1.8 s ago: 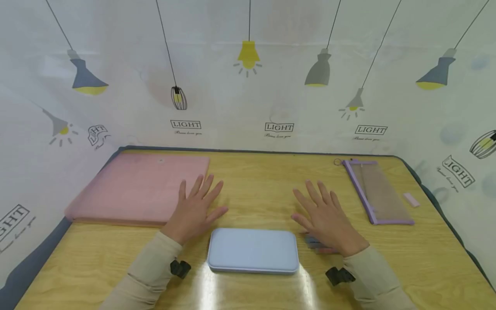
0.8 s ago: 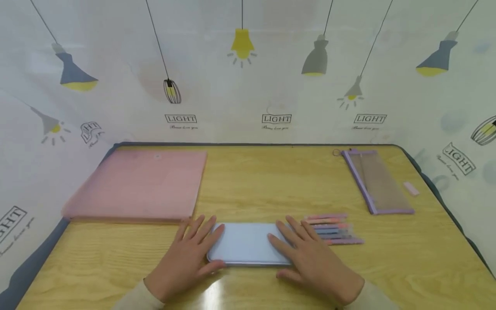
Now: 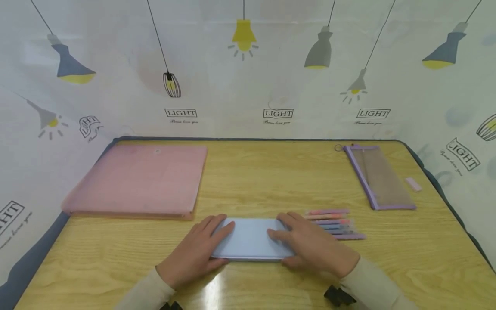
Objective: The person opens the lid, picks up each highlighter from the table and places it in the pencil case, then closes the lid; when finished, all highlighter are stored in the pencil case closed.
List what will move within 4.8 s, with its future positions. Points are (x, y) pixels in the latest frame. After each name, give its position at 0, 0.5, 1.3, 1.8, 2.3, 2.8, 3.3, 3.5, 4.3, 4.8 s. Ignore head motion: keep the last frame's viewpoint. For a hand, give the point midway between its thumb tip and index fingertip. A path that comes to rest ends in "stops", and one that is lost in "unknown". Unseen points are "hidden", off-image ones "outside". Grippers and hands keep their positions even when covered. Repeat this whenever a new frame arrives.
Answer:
light blue pencil case: (250, 239) (251, 241) (254, 227) stops
left hand: (233, 237) (230, 234) (222, 233) (222, 232) (222, 222) (220, 180) (221, 183) stops
right hand: (273, 242) (275, 237) (284, 190) (282, 185) (283, 187) (284, 187) (293, 186) (313, 192) (324, 208) (322, 209)

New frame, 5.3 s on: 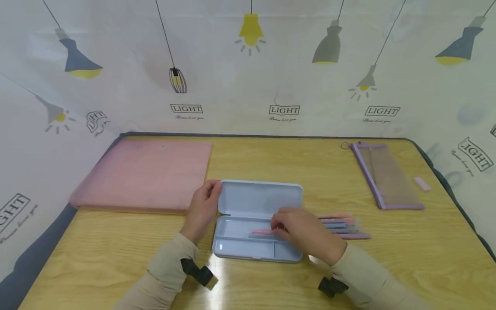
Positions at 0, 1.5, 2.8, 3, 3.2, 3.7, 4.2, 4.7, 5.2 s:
peach orange highlighter: (332, 216) (332, 216) (327, 212) (321, 211) (288, 218) (267, 228) (262, 233) stops
right hand: (273, 229) (350, 204) (336, 209) (330, 210) (302, 215) (278, 224) (278, 230) (332, 210) (341, 216)

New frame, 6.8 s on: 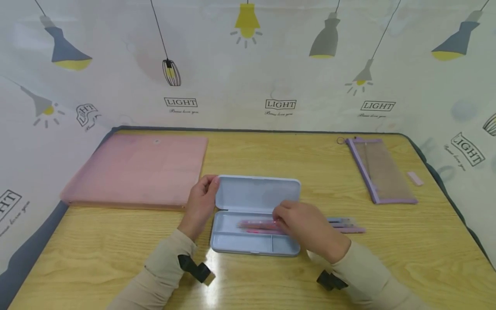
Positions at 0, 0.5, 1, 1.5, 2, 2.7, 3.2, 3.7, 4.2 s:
peach orange highlighter: (260, 227) (260, 222) (260, 217) stops
light blue highlighter: (336, 220) (336, 220) (336, 220) (336, 220) (336, 220) (327, 221) (314, 214) (269, 220) (263, 220)
right hand: (275, 218) (272, 223) (271, 223) (309, 209) (334, 210) (335, 216) (325, 212) (285, 216) (276, 218)

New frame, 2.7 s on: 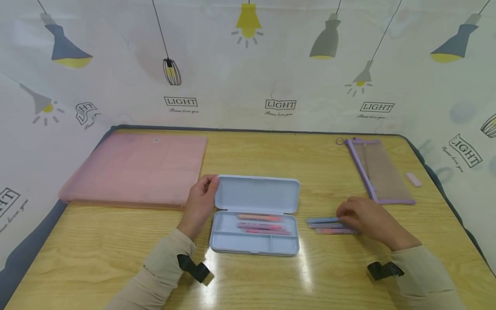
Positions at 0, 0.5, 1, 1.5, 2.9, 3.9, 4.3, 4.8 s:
light blue highlighter: (327, 220) (315, 213) (270, 219) (263, 218) (256, 219) stops
purple highlighter with pink end: (338, 231) (338, 231) (338, 231) (338, 231) (338, 231) (336, 232) (337, 236) (325, 232)
right hand: (334, 216) (324, 212) (285, 216) (275, 218) (345, 220) (344, 232) (344, 234) (334, 234)

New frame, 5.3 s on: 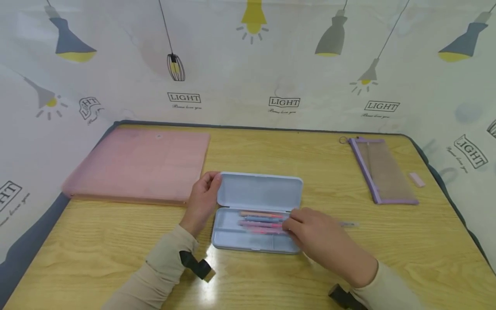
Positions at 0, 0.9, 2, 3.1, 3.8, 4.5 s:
purple highlighter with pink end: (267, 226) (246, 232) (243, 235) stops
gray-blue highlighter: (346, 224) (346, 224) (346, 224) (346, 224) (333, 224) (321, 222)
right hand: (285, 228) (260, 229) (251, 229) (332, 216) (333, 222) (323, 223)

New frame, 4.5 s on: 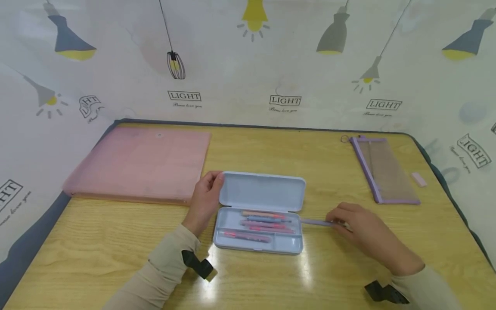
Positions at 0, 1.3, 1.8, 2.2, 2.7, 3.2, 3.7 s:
light blue pencil case: (260, 214) (260, 213) (260, 213) (260, 214) (260, 213) (259, 215) (260, 237)
gray-blue highlighter: (321, 223) (243, 242) (237, 242) (241, 245) stops
left hand: (227, 174) (227, 174) (227, 174) (226, 175) (226, 174) (227, 174) (229, 219)
right hand: (324, 222) (252, 239) (246, 238) (256, 223) (301, 176) (299, 182) (300, 218)

